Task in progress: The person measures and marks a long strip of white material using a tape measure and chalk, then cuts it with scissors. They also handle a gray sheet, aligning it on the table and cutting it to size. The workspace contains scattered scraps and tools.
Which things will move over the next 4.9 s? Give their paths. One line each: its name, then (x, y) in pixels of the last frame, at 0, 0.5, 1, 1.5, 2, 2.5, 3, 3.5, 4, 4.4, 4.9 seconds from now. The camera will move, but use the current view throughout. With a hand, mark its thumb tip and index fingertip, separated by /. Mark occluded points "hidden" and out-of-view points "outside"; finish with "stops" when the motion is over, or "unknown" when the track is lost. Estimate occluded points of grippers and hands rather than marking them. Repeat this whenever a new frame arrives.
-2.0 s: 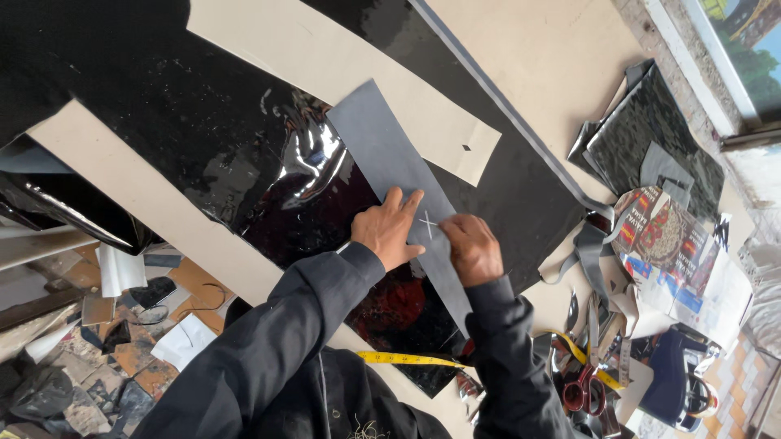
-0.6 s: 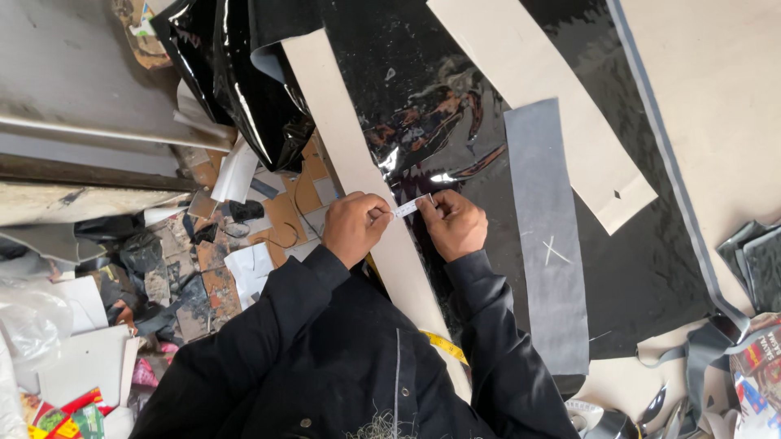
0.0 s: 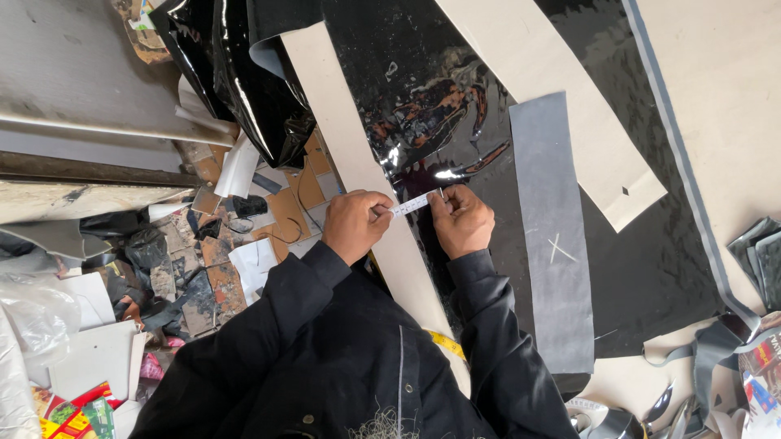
yellow and white tape measure: (414, 204) (421, 206) (481, 207) (446, 184) (436, 190) (442, 195) (456, 227) (454, 243) (482, 291) stops
small white chalk: (443, 195) (452, 200) (514, 214) (469, 179) (458, 181) (493, 240) (490, 312) (540, 362) (532, 358) (528, 350) (524, 350)
left hand: (390, 215)/(388, 206) (397, 215)/(402, 207) (449, 212)/(480, 197) (424, 203)/(448, 181) (417, 204)/(442, 178) (414, 210)/(448, 187) (429, 246)/(445, 227) (432, 257)/(445, 244) (466, 305)/(465, 297) (466, 304)/(464, 296) (469, 304)/(459, 299)
right hand: (433, 196)/(443, 201) (443, 198)/(452, 201) (512, 212)/(517, 197) (474, 183)/(481, 178) (454, 181)/(461, 171) (492, 248)/(500, 235) (493, 321)/(499, 312) (544, 365)/(544, 358) (535, 361)/(535, 353) (532, 355)/(531, 347) (526, 354)/(525, 346)

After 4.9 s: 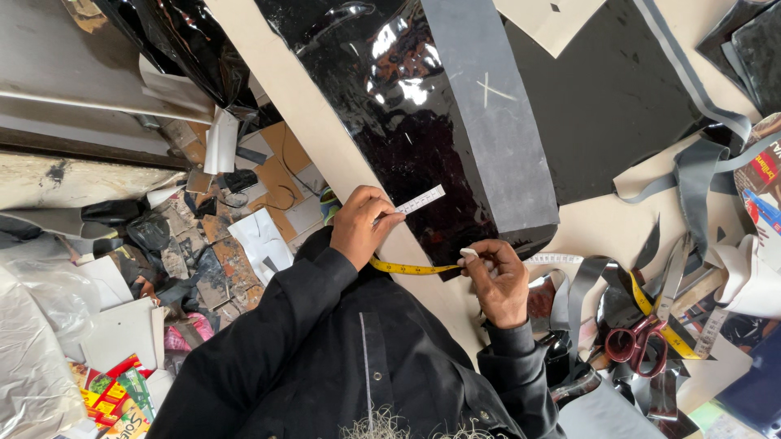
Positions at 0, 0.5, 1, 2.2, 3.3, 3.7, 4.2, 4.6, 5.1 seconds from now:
yellow and white tape measure: (419, 201) (419, 200) (424, 194) (368, 98) (363, 95) (362, 95) (370, 91) (396, 91) (440, 257)
small white chalk: (469, 252) (467, 242) (445, 186) (456, 206) (418, 117) (400, 73) (414, 91) (457, 249) hidden
left hand: (403, 218)/(390, 215) (401, 219)/(402, 211) (398, 215)/(431, 193) (364, 122)/(387, 100) (351, 138)/(385, 109) (348, 136)/(382, 107) (350, 133)/(385, 105) (357, 131)/(381, 119) (400, 193)/(415, 190)
right hand: (471, 256)/(470, 249) (470, 245)/(471, 238) (446, 190)/(449, 182) (459, 213)/(463, 202) (421, 124)/(426, 114) (400, 82)/(403, 70) (412, 110)/(416, 95) (456, 257)/(464, 247) (449, 266)/(452, 263)

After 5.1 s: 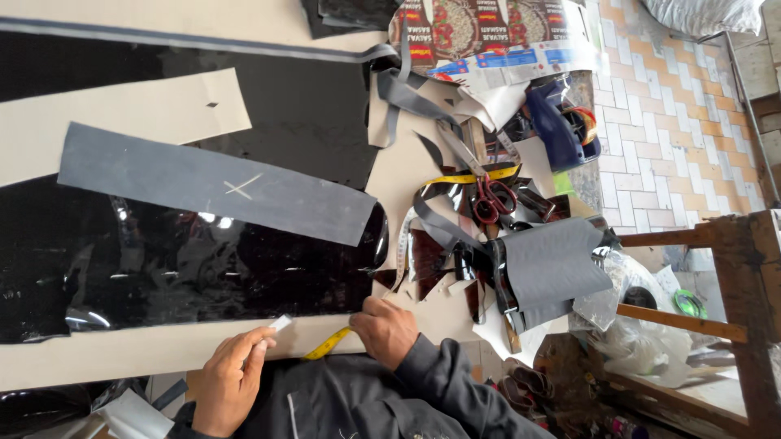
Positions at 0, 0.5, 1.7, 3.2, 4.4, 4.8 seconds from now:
yellow and white tape measure: (325, 345) (388, 270) (456, 184) stops
long cream pattern piece: (122, 115) (122, 115) (122, 115) (170, 299) (259, 220) (256, 215)
left hand: (266, 341)/(271, 326) (379, 294)/(388, 291) (1, 205)/outside (42, 289)/(56, 275) outside (12, 241)/outside
right hand: (352, 325)/(351, 321) (397, 301)/(400, 260) (352, 290)/(362, 276) (356, 307)/(379, 281) (362, 256)/(370, 245) (367, 252)/(375, 242)

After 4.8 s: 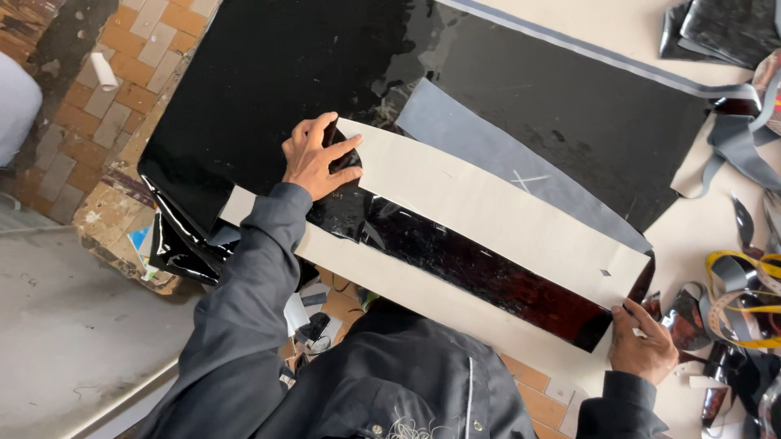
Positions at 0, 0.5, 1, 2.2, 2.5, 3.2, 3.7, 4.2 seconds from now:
small white chalk: hidden hidden hidden hidden (595, 300) (379, 202) (385, 203) (532, 266)
long cream pattern piece: (488, 213) (488, 213) (443, 193) (475, 216) (469, 209) (485, 218) (488, 215) (472, 216)
left hand: (358, 173)/(357, 144) (357, 184)/(352, 150) (341, 178)/(333, 146) (372, 188)/(368, 151) (364, 185)/(358, 152) (368, 159)/(370, 151) (367, 166)/(367, 156) (364, 180)/(373, 147)
right hand: (615, 310)/(628, 304) (616, 304)/(629, 297) (628, 293)/(641, 286) (622, 313)/(639, 307) (592, 299)/(600, 283) (381, 205)/(377, 198) (396, 216)/(391, 207) (536, 279)/(536, 269)

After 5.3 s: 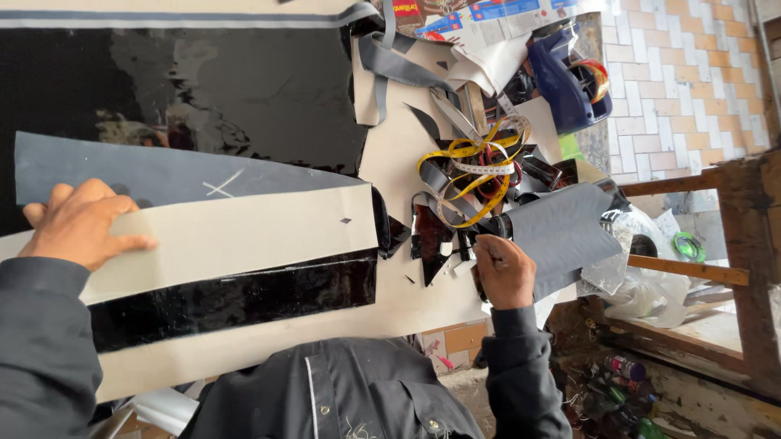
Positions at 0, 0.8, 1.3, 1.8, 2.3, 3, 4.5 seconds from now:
yellow and white tape measure: (473, 168) (463, 140) (487, 139) (480, 153) stops
long cream pattern piece: (214, 239) (241, 102) stops
red-handled scissors: (478, 144) (441, 112) (457, 155) (475, 202) (493, 252) (409, 268) (350, 280)
glossy black sheet: (250, 299) (250, 299) (233, 314) (233, 319) (235, 317) (234, 319) (234, 331)
left hand: (147, 250)/(131, 214) (298, 321)/(294, 338) (332, 317)/(342, 300) (358, 304)/(367, 313) (367, 300)/(372, 302) (366, 302)/(367, 316) (366, 302)/(370, 316)
right hand: (481, 243)/(481, 234) (487, 162)/(496, 149) (537, 152)/(543, 143) (596, 180)/(601, 177) (536, 249)/(544, 250) (434, 262)/(454, 258) (371, 283)/(397, 272)

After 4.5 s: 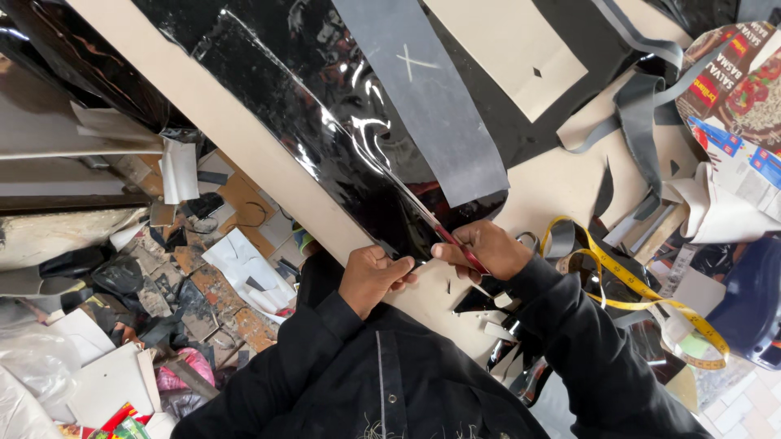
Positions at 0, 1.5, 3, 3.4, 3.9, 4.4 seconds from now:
yellow and white tape measure: (622, 280) (622, 280) (622, 280) (622, 280) (622, 280) (631, 315)
red-handled scissors: (439, 228) (387, 179) (336, 107) (321, 98) (308, 82) (493, 166)
left hand: (410, 257)/(398, 268) (412, 264)/(414, 263) (418, 270)/(414, 274) (416, 272)/(412, 277) (419, 282)/(411, 286) (332, 230)/(337, 232)
right hand: (435, 251)/(458, 269) (376, 198)/(413, 221) (320, 119)/(359, 149) (302, 110)/(347, 141) (285, 99)/(335, 126) (463, 183)/(491, 205)

